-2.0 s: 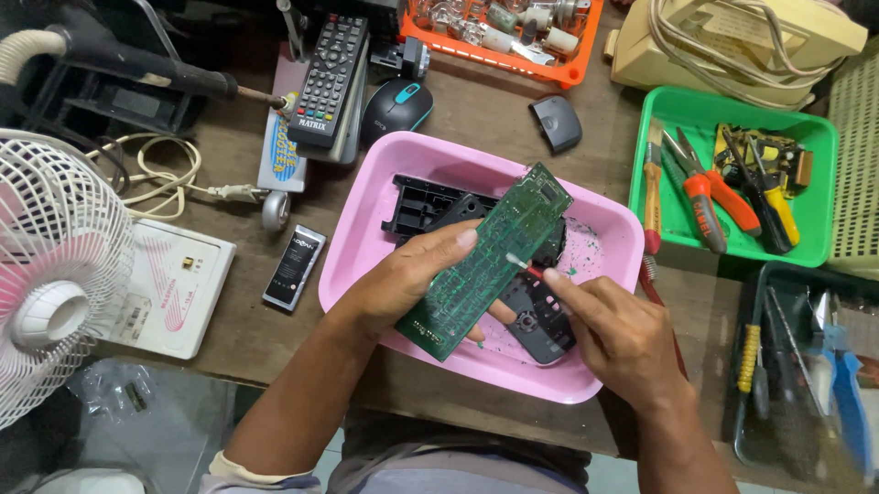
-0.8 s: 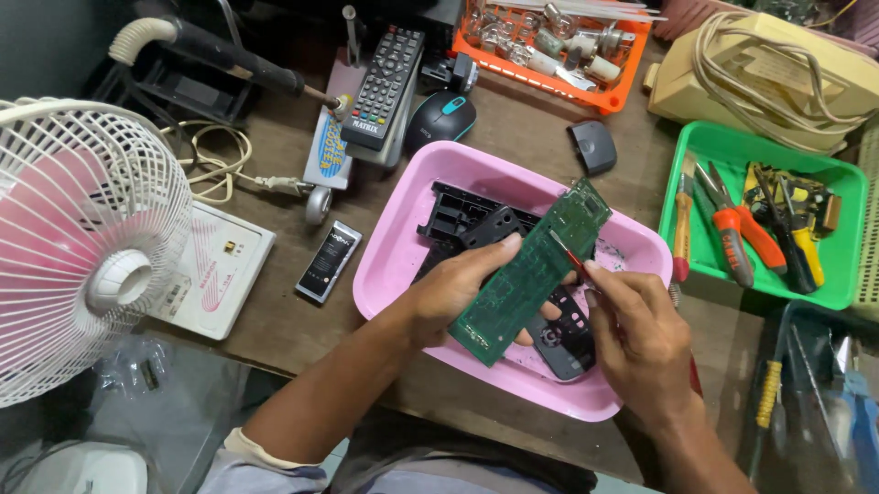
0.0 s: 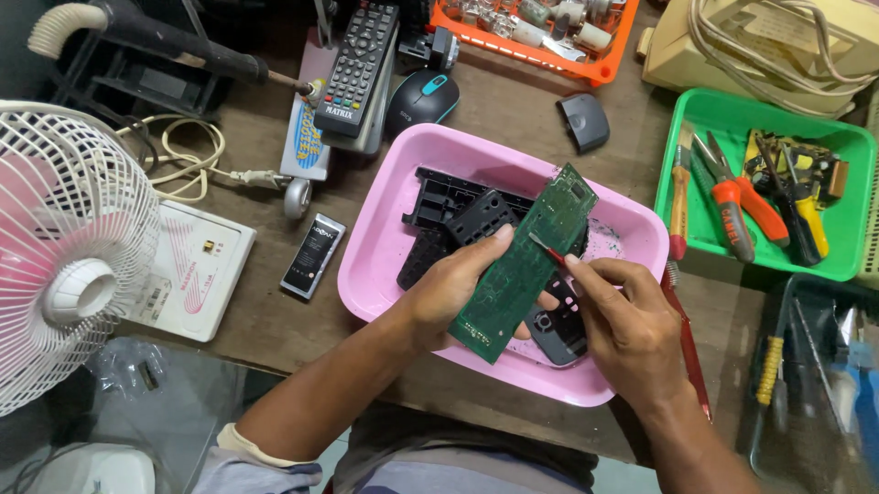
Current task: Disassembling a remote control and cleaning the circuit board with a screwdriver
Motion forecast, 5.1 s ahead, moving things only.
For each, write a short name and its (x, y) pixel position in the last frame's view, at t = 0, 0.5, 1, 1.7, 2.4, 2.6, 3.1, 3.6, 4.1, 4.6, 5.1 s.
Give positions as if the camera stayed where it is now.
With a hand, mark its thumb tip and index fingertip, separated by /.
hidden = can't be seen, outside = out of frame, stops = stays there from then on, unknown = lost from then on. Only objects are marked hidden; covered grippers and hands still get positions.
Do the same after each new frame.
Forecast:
small red screwdriver: (560, 259) (558, 260) (553, 266) (551, 269) (550, 275) (551, 275) (548, 275) (544, 283) (541, 289) stops
left hand: (514, 242)/(546, 249) (512, 240)/(545, 251) (513, 242)/(545, 248) (515, 239)/(546, 249) (516, 240)/(547, 254) (517, 241)/(545, 255) (517, 241)/(543, 251) (509, 228)/(559, 262) stops
right hand: (581, 282)/(566, 261) (581, 285)/(565, 263) (575, 286)/(560, 267) (577, 289)/(558, 270) (577, 295)/(560, 279) (579, 294)/(558, 278) (576, 296)/(555, 278) (577, 302)/(555, 283) (583, 306)/(552, 291) stops

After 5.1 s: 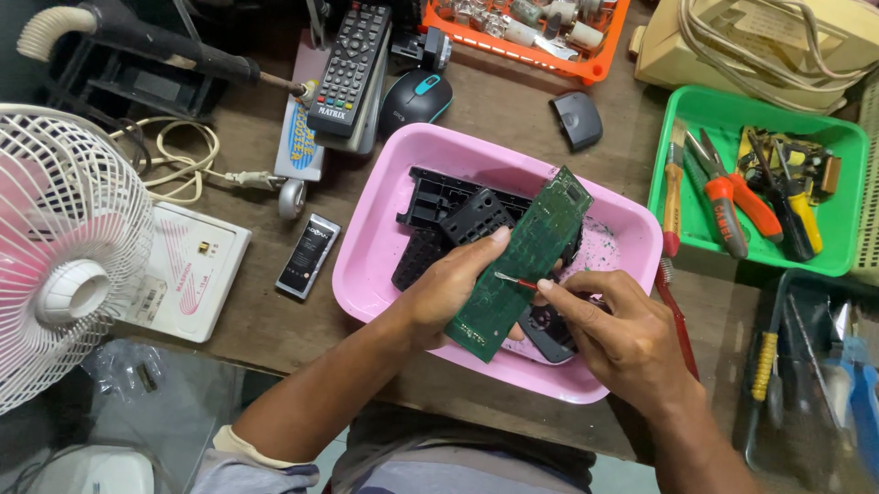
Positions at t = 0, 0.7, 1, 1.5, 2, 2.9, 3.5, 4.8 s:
green circuit board: (519, 263) (520, 262) (522, 261) (544, 301) (560, 292) (549, 305) (546, 309) (523, 268)
small red screwdriver: (534, 287) (536, 286) (568, 275) (661, 237) (672, 239) (651, 246) (648, 243) hidden
left hand: (509, 231)/(553, 260) (509, 231)/(555, 258) (514, 233)/(545, 240) (533, 267)/(566, 289) (534, 305)/(527, 313) (534, 274)/(497, 301) (533, 287)/(522, 313) (514, 277)/(538, 222)
right hand: (576, 303)/(545, 287) (581, 302)/(548, 287) (591, 295)/(576, 270) (637, 253)/(639, 256) (642, 252)/(654, 264) (625, 261)/(637, 273) (622, 259)/(632, 270) (804, 361)/(811, 397)

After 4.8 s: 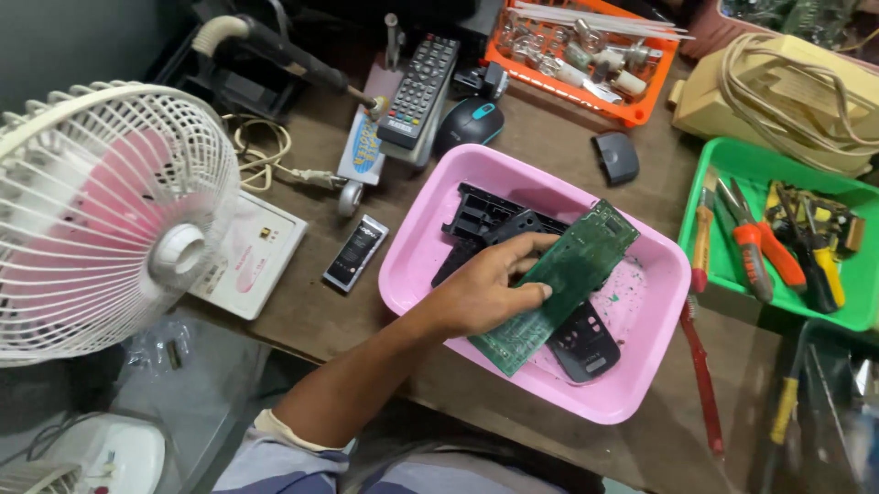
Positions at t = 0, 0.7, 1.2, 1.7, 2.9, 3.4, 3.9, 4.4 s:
green circuit board: (558, 285) (556, 280) (565, 290) (608, 260) (600, 235) (599, 235) (603, 240) (605, 240)
small red screwdriver: hidden hidden outside (771, 248) (748, 258) stops
left hand: (549, 293)/(574, 245) (543, 284)/(568, 238) (550, 291)/(580, 251) (572, 224)/(590, 216) (544, 221)/(535, 195) (548, 203)/(537, 201) (540, 213)/(538, 203) (544, 226)/(532, 206)

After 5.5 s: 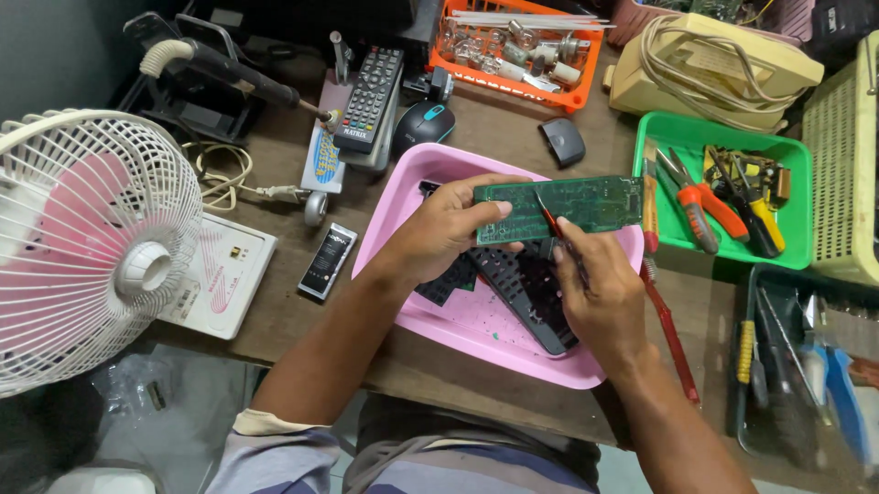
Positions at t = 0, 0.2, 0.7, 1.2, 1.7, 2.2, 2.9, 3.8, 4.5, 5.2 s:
green circuit board: (558, 210) (561, 215) (561, 218) (563, 220) (566, 220) (566, 218) (562, 205) (562, 200) (563, 221) (533, 256)
small red screwdriver: (555, 226) (546, 228) (533, 230) (541, 228) (538, 228) (537, 232) (578, 212) (698, 202) (684, 199) (654, 209)
left hand: (510, 209)/(531, 183) (514, 214)/(535, 187) (516, 215)/(537, 189) (518, 218)/(540, 190) (521, 221)/(543, 192) (520, 220)/(542, 189) (511, 207)/(531, 177) (504, 201)/(526, 175) (502, 185)/(532, 199) (534, 232)/(568, 242)
right hand: (557, 249)/(560, 220) (553, 253)/(552, 222) (546, 256)/(543, 224) (546, 258)/(542, 226) (546, 258)/(541, 223) (545, 260)/(539, 225) (583, 241)/(581, 208) (681, 216)/(681, 193) (663, 210)/(658, 219) (636, 222)/(626, 219)

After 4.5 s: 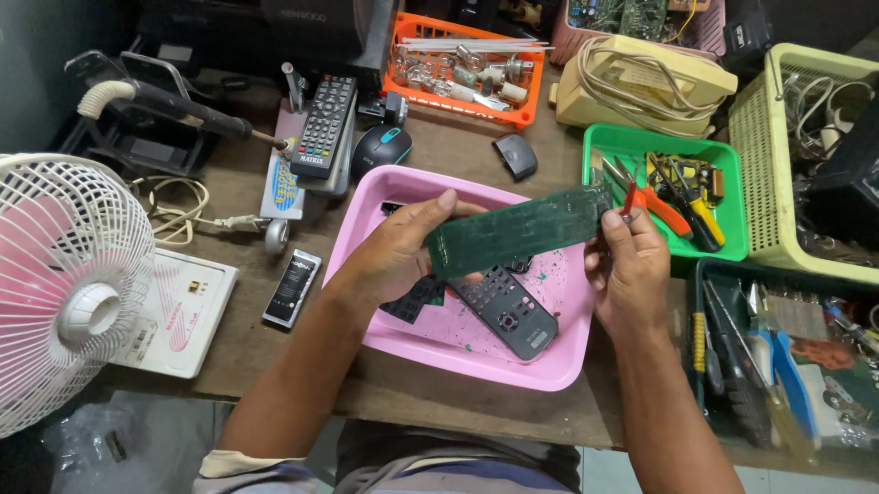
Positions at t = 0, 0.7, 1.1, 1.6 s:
green circuit board: (519, 231) (494, 267) (481, 236) (478, 231)
small red screwdriver: (628, 203) (602, 213) (566, 231) (556, 228)
left hand: (456, 200)/(487, 211) (490, 243)/(524, 251) (468, 211)/(507, 219) (466, 210)/(505, 215)
right hand: (610, 214)/(607, 223) (587, 227)/(578, 225) (567, 240)/(568, 221) (551, 240)/(557, 220)

